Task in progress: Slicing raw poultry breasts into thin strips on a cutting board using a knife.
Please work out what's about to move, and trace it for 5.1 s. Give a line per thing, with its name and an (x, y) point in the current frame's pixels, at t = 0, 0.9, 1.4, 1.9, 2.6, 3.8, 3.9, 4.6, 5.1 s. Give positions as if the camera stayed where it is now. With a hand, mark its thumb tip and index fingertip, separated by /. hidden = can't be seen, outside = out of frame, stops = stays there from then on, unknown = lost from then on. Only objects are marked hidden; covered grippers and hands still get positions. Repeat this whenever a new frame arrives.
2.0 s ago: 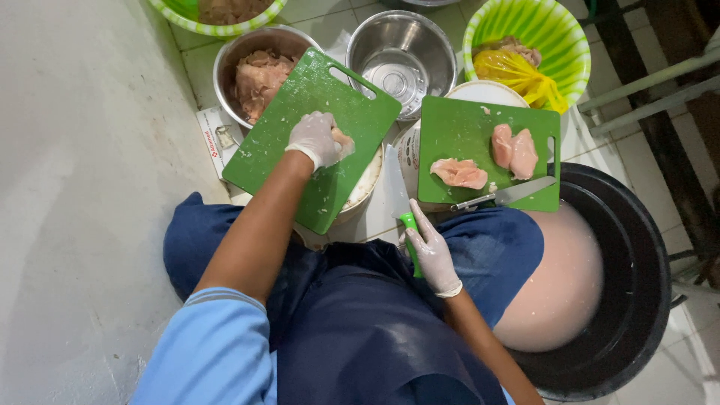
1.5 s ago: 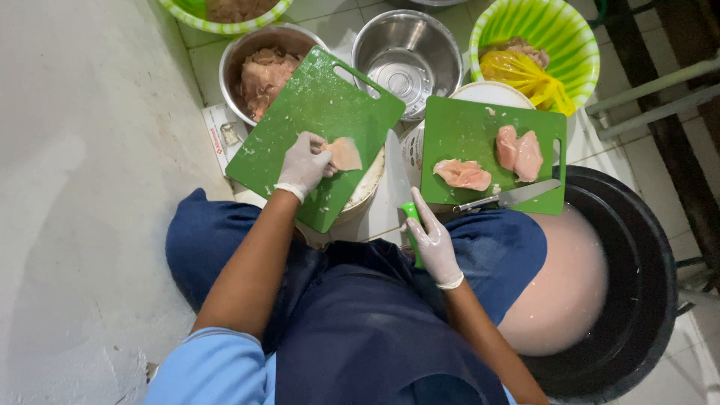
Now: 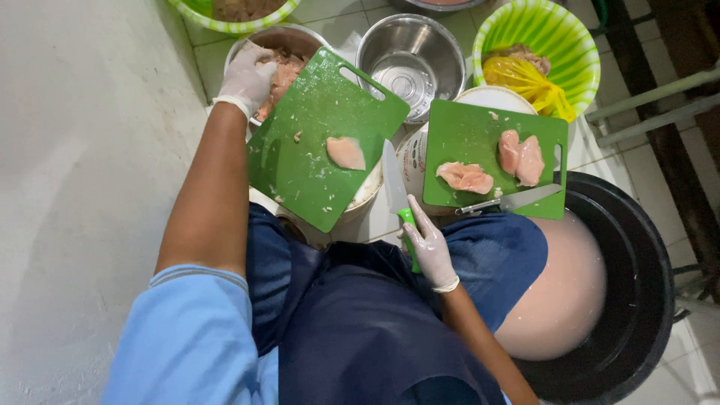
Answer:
green-handled knife: (402, 205) (377, 197) (360, 159) (359, 190) (352, 211) (351, 199) (349, 196) (360, 207) (358, 189)
small thin chicken piece: (345, 153) (342, 151) (338, 148) (336, 150) (340, 151) (333, 148) (332, 146) (324, 148) (322, 147)
left hand: (267, 68)/(275, 55) (340, 153)/(338, 145) (339, 152)/(335, 147) (340, 151)/(332, 146) (328, 147)/(324, 145) (324, 148)/(316, 147) (324, 148)/(314, 147) (312, 143)/(308, 141) (306, 152)/(304, 143)
right hand: (406, 225)/(410, 198) (386, 218)/(386, 190) (365, 178)/(366, 150) (361, 210)/(364, 182) (352, 232)/(356, 200) (356, 220)/(352, 186) (353, 215)/(350, 181) (371, 235)/(373, 218) (370, 217)/(365, 191)

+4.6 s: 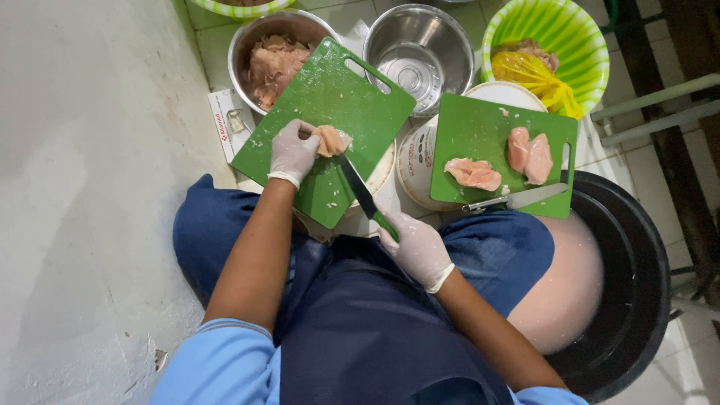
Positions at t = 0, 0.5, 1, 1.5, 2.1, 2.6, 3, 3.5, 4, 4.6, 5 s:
green-handled knife: (367, 202) (365, 184) (353, 176) (367, 215) (407, 207) (415, 202) (390, 191) (352, 183) (348, 208) (407, 215) (426, 217)
small thin chicken piece: (331, 141) (328, 140) (332, 141) (331, 141) (336, 125) (338, 122) (341, 139) (341, 139) (340, 139) (341, 142) (317, 142)
left hand: (318, 135)/(315, 133) (312, 144)/(310, 135) (317, 137)/(310, 139) (316, 135)/(310, 138) (354, 136)/(342, 115) (345, 121)/(341, 112) (325, 141)/(320, 140) (327, 142)/(320, 139) (319, 138)/(315, 138) (324, 146)/(321, 140) (314, 148)/(308, 145)
right hand: (378, 231)/(380, 213) (377, 212)/(373, 186) (365, 209)/(355, 176) (381, 236)/(371, 208) (414, 226)/(413, 195) (421, 221)/(422, 190) (395, 216)/(395, 180) (357, 205)/(356, 168) (355, 238)/(351, 193) (411, 234)/(410, 196) (428, 235)/(429, 200)

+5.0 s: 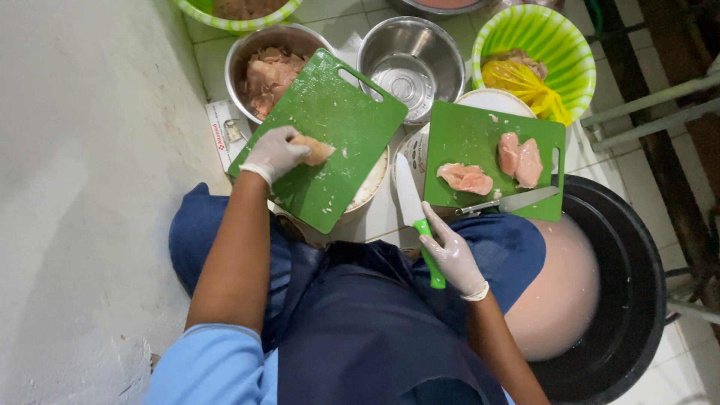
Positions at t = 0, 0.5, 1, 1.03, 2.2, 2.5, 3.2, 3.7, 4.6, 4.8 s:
green-handled knife: (419, 220) (431, 221) (555, 184) (561, 184) (572, 200) (575, 201) (577, 190) (414, 178) (377, 186) (368, 162)
small thin chicken piece: (312, 150) (270, 69) hidden hidden hidden hidden hidden hidden hidden hidden
large chicken breast piece: (528, 163) (528, 163) (528, 163) (528, 163) (531, 164) (538, 164) (474, 125) (337, 155) (333, 145) (333, 147)
left hand: (309, 155)/(302, 152) (250, 39)/(246, 28) (435, 142)/(439, 132) (443, 154)/(449, 142) (516, 184)/(541, 166) (520, 172)/(536, 163) (479, 121)/(484, 117) (335, 156)/(334, 143) (343, 176)/(341, 140) (343, 179)/(343, 141)
right hand: (421, 238)/(422, 204) (434, 239)/(437, 207) (558, 203)/(565, 175) (561, 204)/(567, 176) (581, 212)/(576, 181) (582, 212)/(577, 183) (579, 209)/(583, 179) (420, 198)/(425, 166) (385, 204)/(384, 177) (371, 179)/(370, 149)

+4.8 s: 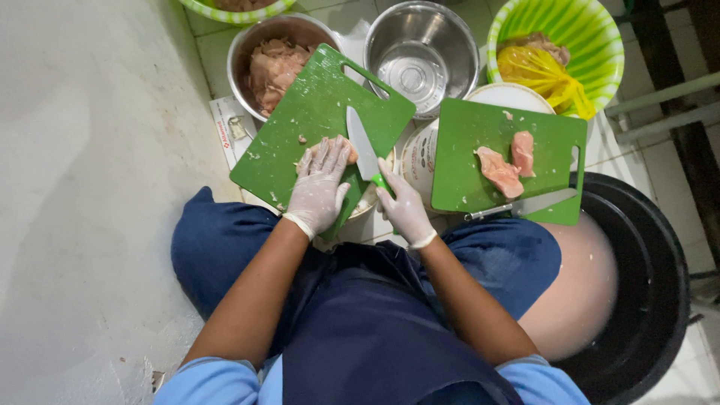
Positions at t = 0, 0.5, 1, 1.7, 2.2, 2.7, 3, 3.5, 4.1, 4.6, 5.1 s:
green-handled knife: (374, 171) (370, 190) (364, 196) (351, 171) (353, 192) (343, 199) (344, 200) (339, 191) (331, 187) (332, 198) (343, 215)
left hand: (348, 187)/(349, 148) (348, 187)/(347, 148) (350, 186)/(349, 149) (326, 141)/(310, 109) (331, 141)/(312, 109) (331, 142)/(310, 109) (327, 139)/(307, 108) (308, 140)/(283, 113) (307, 143)/(276, 115) (309, 142)/(279, 116) (292, 129)/(284, 117)
right hand: (377, 189)/(376, 157) (372, 209)/(373, 175) (367, 216)/(367, 184) (355, 192)/(356, 158) (355, 209)/(356, 178) (346, 211)/(348, 179) (349, 214)/(346, 183) (345, 207)/(342, 177) (339, 203)/(334, 172) (337, 212)/(332, 181) (352, 231)/(344, 202)

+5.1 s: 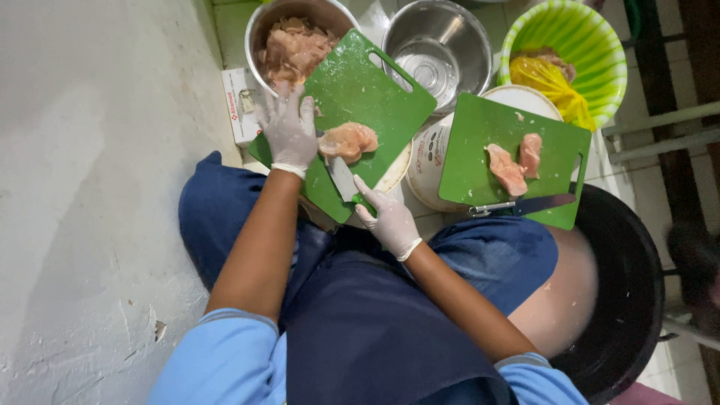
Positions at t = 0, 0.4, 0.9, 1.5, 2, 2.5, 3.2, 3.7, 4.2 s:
green-handled knife: (351, 192) (348, 192) (331, 210) (417, 223) (433, 208) outside (437, 190) stops
large chicken breast piece: (348, 142) (354, 138) (355, 130) (341, 138) (341, 138) (355, 137) (351, 137) (342, 109) (366, 140)
thin chicken breast slice: hidden hidden hidden (299, 68) (290, 43) hidden hidden hidden hidden
left hand: (312, 98)/(303, 86) (351, 160)/(344, 125) (351, 143)/(342, 123) (305, 67)/(305, 57) (342, 89)/(347, 80) (351, 142)/(341, 131) (351, 154)/(351, 143) (342, 94)/(342, 100) (370, 120)/(360, 112)
right hand: (358, 209)/(353, 179) (349, 200)/(346, 172) (342, 224)/(332, 196) (422, 237)/(418, 208) (434, 222)/(437, 197) outside (442, 207)/(444, 180) (437, 200)/(441, 173) (438, 202)/(445, 175)

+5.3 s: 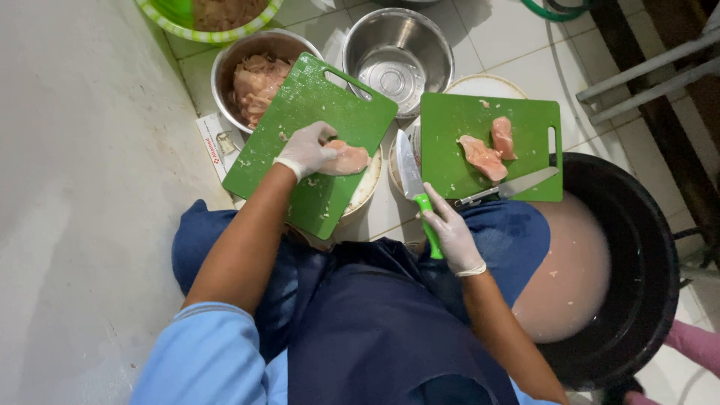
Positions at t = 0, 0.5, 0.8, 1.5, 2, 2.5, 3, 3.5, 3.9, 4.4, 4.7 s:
green-handled knife: (419, 195) (399, 198) (395, 200) (408, 196) (412, 200) (414, 201) (417, 200) (377, 192) (375, 185) (366, 186) (353, 158)
large chicken breast piece: (343, 159) (342, 156) (336, 157) (314, 134) (338, 137) (339, 127) (330, 147) stops
left hand: (338, 155)/(336, 136) (328, 154)/(331, 139) (313, 155)/(314, 143) (320, 124)/(321, 110) (325, 148)/(314, 135) (333, 131)/(327, 123) (294, 152)/(305, 148) (322, 160)/(317, 157) (336, 163)/(329, 136) (343, 162)/(332, 128) (345, 165)/(333, 130)
right hand: (424, 212)/(427, 186) (405, 216)/(406, 189) (402, 220)/(403, 192) (414, 215)/(416, 189) (419, 217)/(421, 191) (420, 218)/(422, 193) (422, 219)/(425, 194) (386, 212)/(385, 183) (383, 205)/(380, 173) (371, 204)/(370, 174) (356, 174)/(357, 145)

